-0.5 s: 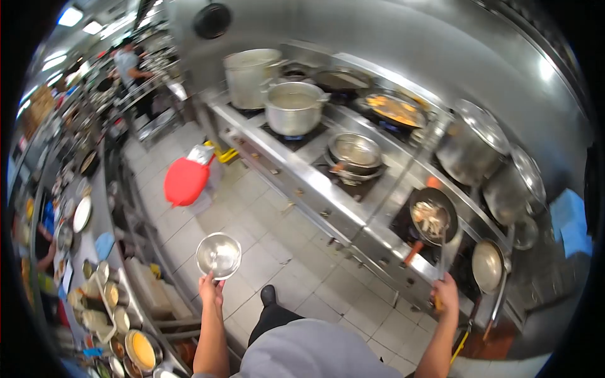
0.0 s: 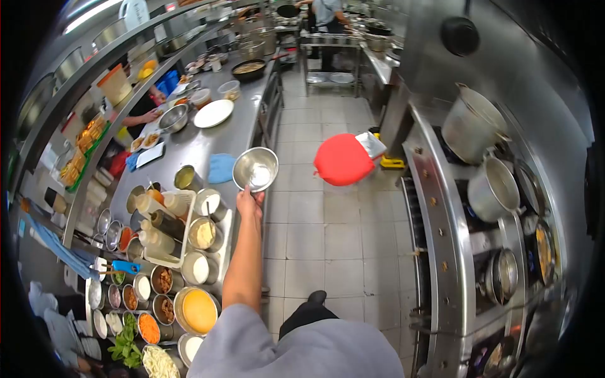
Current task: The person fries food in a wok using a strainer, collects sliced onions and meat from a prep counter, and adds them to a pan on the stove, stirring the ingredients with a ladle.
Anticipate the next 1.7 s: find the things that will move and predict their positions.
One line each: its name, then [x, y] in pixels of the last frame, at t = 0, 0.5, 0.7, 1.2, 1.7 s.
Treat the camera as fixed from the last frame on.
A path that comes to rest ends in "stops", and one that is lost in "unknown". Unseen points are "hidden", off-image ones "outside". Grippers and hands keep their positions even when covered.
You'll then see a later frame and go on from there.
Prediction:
small steel bowl: [263, 210] [202, 148] [191, 146] hidden hidden
metal ladle with wooden handle: outside [485, 374] [486, 368] outside outside

